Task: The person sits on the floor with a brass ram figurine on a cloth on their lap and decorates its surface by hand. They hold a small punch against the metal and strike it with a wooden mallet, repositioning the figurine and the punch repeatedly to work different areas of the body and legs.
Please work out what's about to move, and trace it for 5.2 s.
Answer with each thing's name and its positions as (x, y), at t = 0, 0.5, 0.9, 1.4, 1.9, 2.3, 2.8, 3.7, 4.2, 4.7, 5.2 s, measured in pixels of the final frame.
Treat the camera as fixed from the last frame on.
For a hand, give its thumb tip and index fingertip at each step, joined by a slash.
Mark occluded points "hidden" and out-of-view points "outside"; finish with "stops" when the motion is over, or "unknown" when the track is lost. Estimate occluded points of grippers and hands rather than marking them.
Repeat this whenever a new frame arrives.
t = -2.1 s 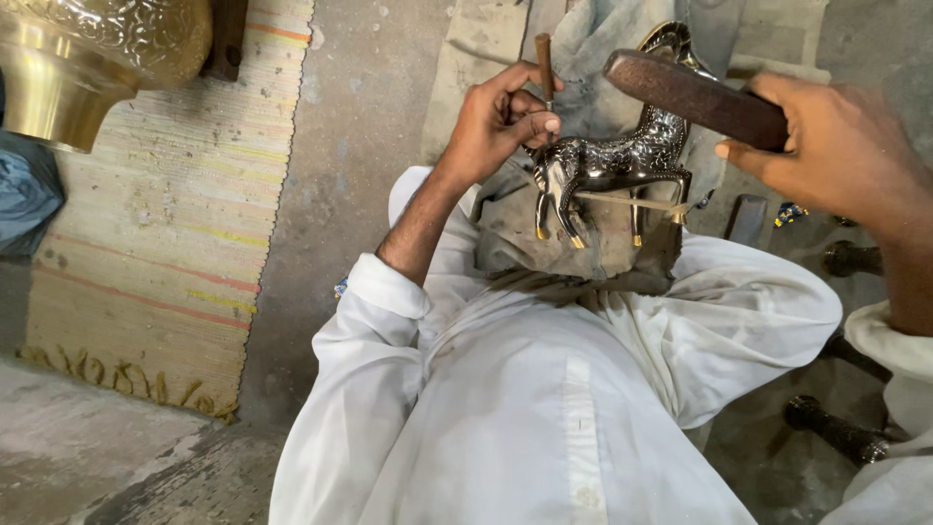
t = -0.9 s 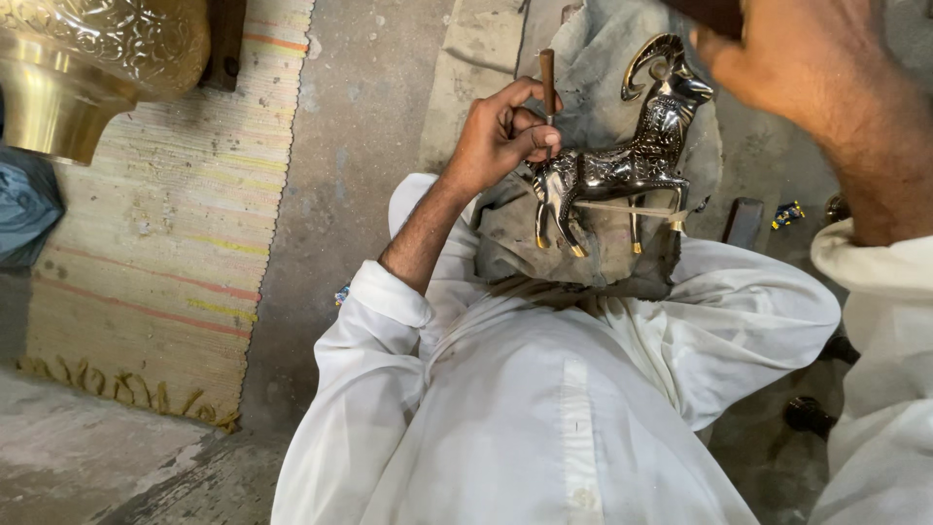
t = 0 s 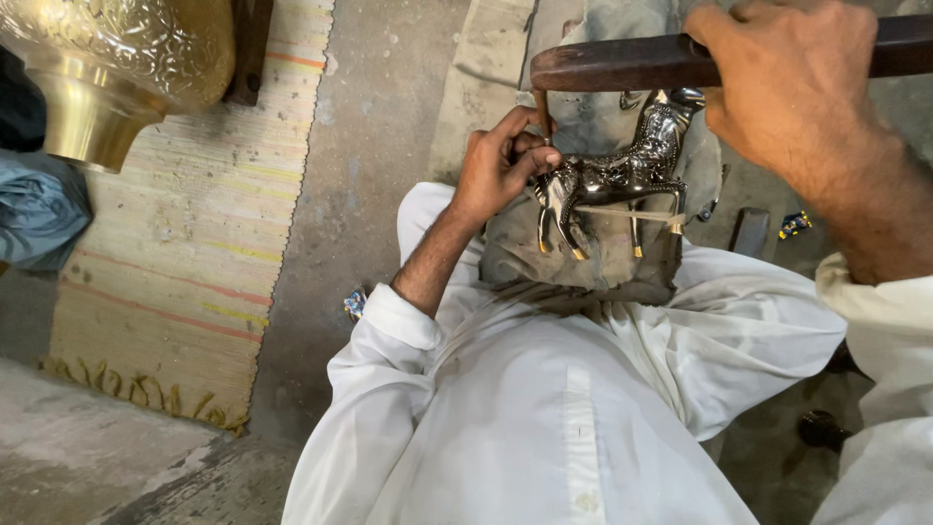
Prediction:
dark wooden mallet: (714, 60) (711, 61) (720, 46) (715, 49) (713, 56) (710, 81) (711, 65) (728, 108) (796, 134) (836, 135) (836, 140)
small metal punch: (544, 118) (548, 122) (541, 126) (541, 130) (548, 137) (553, 141) (552, 141) (529, 143) (642, 136) (659, 154) (652, 157)
left hand: (557, 151)/(551, 123) (559, 156)/(547, 125) (553, 158)/(541, 128) (552, 164)/(538, 137) (559, 170)/(545, 138) (563, 172)/(546, 142) (562, 176)/(544, 146) (555, 172)/(537, 153) (653, 175)/(652, 131) (661, 181)/(651, 148) (654, 177)/(646, 152)
right hand: (724, 91)/(713, 42) (727, 88)/(717, 46) (714, 91)/(722, 46) (721, 92)/(725, 44) (714, 88)/(720, 50) (724, 97)/(708, 64) (716, 96)/(721, 61) (725, 135)/(733, 101) (792, 162)/(806, 136) (878, 156)/(885, 141) (878, 154)/(887, 141)

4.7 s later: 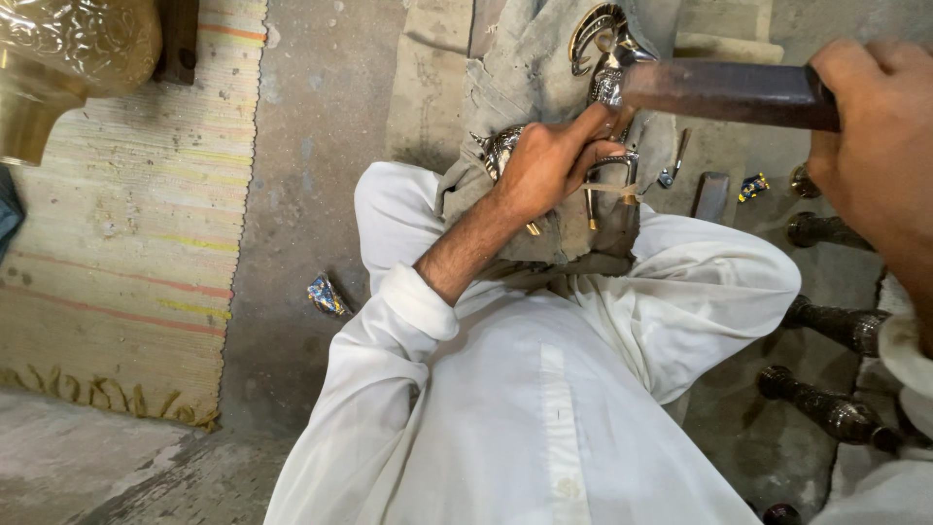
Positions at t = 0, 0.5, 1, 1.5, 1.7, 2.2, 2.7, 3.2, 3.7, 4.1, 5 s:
dark wooden mallet: (787, 96) (785, 101) (782, 104) (782, 99) (776, 109) (783, 103) (797, 99) (797, 110) (773, 132) (767, 135) (762, 147)
small metal punch: (617, 122) (610, 125) (604, 127) (605, 126) (598, 127) (607, 129) (602, 126) (609, 129) (607, 136) (604, 138) (600, 147)
left hand: (620, 150)/(609, 117) (613, 147)/(604, 121) (610, 149)/(595, 130) (604, 152)/(598, 124) (603, 152)/(591, 125) (588, 155)/(597, 128) (582, 154)/(589, 128) (567, 159)/(593, 128) (566, 162)/(596, 127) (564, 161)/(596, 126) (570, 160)/(594, 133)
right hand: (826, 116)/(833, 101) (825, 114)/(834, 101) (834, 125)/(833, 92) (807, 119)/(824, 98) (820, 120)/(827, 102) (806, 124)/(816, 98) (812, 148)/(820, 125) (810, 150)/(819, 133) (802, 155)/(820, 134) (800, 159)/(821, 132) (802, 167)/(811, 141)

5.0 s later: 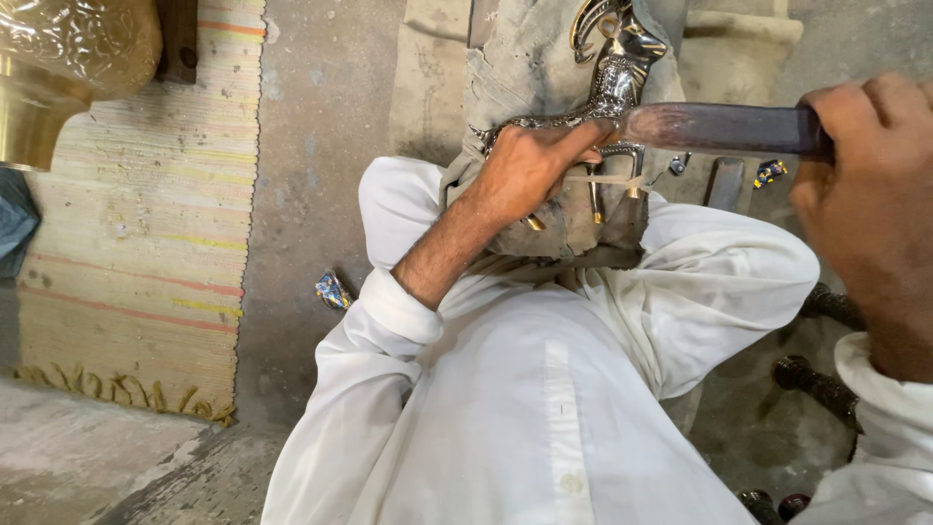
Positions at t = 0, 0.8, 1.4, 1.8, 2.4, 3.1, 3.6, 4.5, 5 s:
dark wooden mallet: (780, 131) (839, 109) (773, 137) (771, 133) (830, 102) (811, 91) (755, 117) (791, 92) (778, 91)
small metal punch: (608, 136) (607, 132) (601, 143) (597, 140) (590, 144) (583, 138) (578, 142) (575, 133) (573, 129)
left hand: (577, 150)/(601, 122) (564, 156)/(592, 123) (560, 155)/(594, 125) (555, 159)/(585, 125) (558, 155)/(580, 132) (550, 155)/(575, 128) (547, 156)/(570, 135) (543, 154)/(566, 123) (544, 151)/(563, 124)
right hand: (823, 152)/(833, 124) (811, 146)/(839, 115) (815, 157)/(822, 135) (808, 163)/(818, 127) (808, 143)/(823, 109) (828, 143)/(821, 107) (807, 151)/(790, 106) (813, 157)/(815, 115) (799, 142)/(801, 112)

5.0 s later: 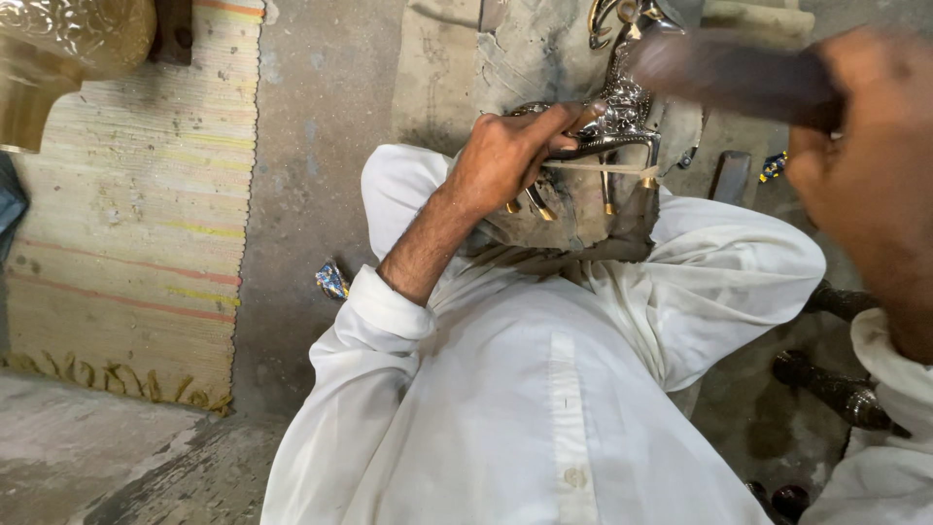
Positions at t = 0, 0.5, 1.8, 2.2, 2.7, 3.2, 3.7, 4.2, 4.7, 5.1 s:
dark wooden mallet: (795, 85) (775, 87) (749, 109) (742, 188) (747, 184) (836, 43) (871, 44) (881, 66) (884, 75) (831, 108)
small metal punch: (582, 120) (576, 115) (542, 111) (445, 98) (636, 82) (637, 82) (646, 87) (653, 95) (653, 102) (656, 107)
left hand: (551, 142)/(572, 115) (550, 140)/(560, 113) (548, 130)/(543, 113) (475, 130)/(460, 99) (634, 122)/(627, 73) (634, 122)/(628, 74) (636, 126)/(636, 81) (637, 132)/(638, 94) (628, 133)/(633, 101) (613, 129)/(645, 91)
right hand: (813, 137)/(817, 106) (815, 133)/(814, 103) (786, 144)/(796, 118) (689, 220)/(705, 204) (706, 214)/(724, 197) (829, 80)/(855, 39) (848, 95)/(888, 63) (858, 119)/(892, 88) (841, 125)/(882, 110) (845, 146)/(861, 112)

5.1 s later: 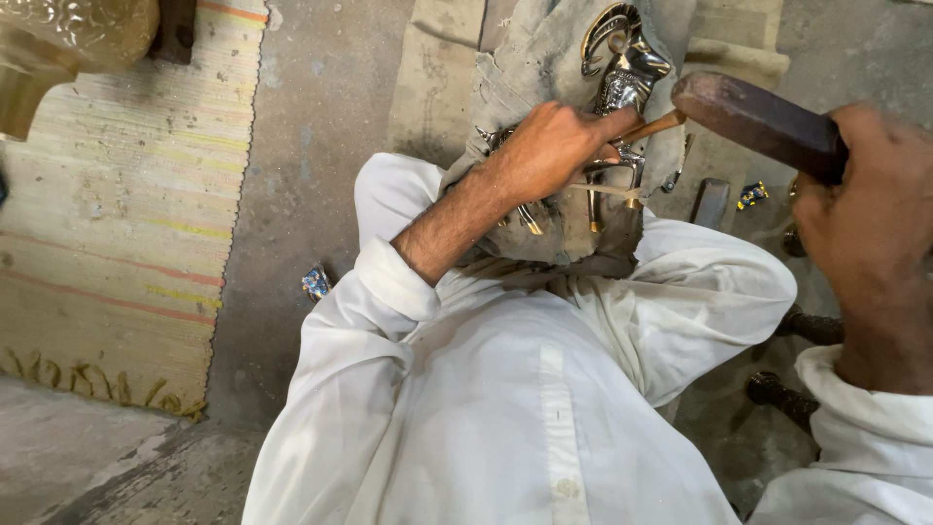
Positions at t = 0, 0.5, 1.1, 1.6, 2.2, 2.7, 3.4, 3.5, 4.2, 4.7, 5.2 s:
dark wooden mallet: (802, 141) (797, 145) (851, 130) (842, 131) (768, 153) (811, 135) (750, 145) (764, 139) (793, 107) (755, 102) (768, 99)
small metal punch: (641, 131) (643, 129) (642, 125) (627, 123) (612, 132) (598, 136) (595, 140) (598, 134) (585, 118) (579, 118) (576, 118)
left hand: (601, 150)/(632, 116) (611, 151)/(631, 115) (613, 155)/(627, 111) (603, 154)/(615, 114) (588, 156)/(597, 121) (576, 159)/(588, 124) (571, 156)/(587, 126) (579, 159)/(586, 125) (561, 147)/(566, 118) (564, 152)/(563, 116) (560, 153)/(559, 120)
right hand: (815, 177)/(829, 146) (798, 170)/(828, 154) (791, 157)/(845, 138) (786, 170)/(817, 153) (805, 183)/(811, 161) (779, 170)/(801, 132) (789, 183)/(792, 158) (793, 182)/(797, 158) (760, 148)/(795, 130) (756, 138)/(777, 120) (734, 124)/(774, 106)

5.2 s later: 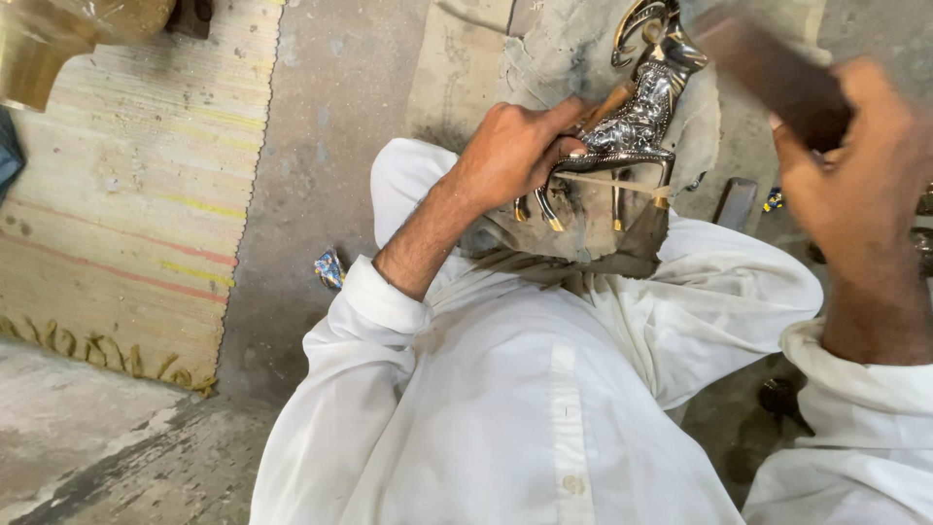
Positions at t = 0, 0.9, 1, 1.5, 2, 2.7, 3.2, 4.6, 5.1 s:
dark wooden mallet: (809, 99) (620, 321) stops
small metal punch: (602, 111) (455, 135) (481, 135) (448, 111) (410, 83) (517, 314) (546, 350) (513, 289) hidden
engraved brass ram figurine: (609, 141) (609, 141) (609, 141) (609, 141) (609, 141) (609, 141) (603, 134) (574, 121) (578, 116)
beige cord strap: (612, 181) (612, 181) (612, 181) (606, 191) (552, 185) (570, 298) hidden (539, 271) (576, 188)
left hand: (584, 146)/(584, 112) (467, 149)/(472, 131) (512, 148)/(508, 117) (523, 107)/(530, 102) (440, 68)/(435, 72) (525, 327)/(533, 309) (555, 322)/(580, 316) (532, 277)/(541, 248) (547, 189)/(549, 168)
right hand: (769, 124)/(814, 106) (692, 262)/(696, 250) (686, 233)/(692, 217) (643, 225)/(660, 193) (654, 223)/(631, 239) (692, 243)/(705, 220) (615, 60)/(608, 3) (601, 209)/(587, 212) (621, 185)/(622, 188)

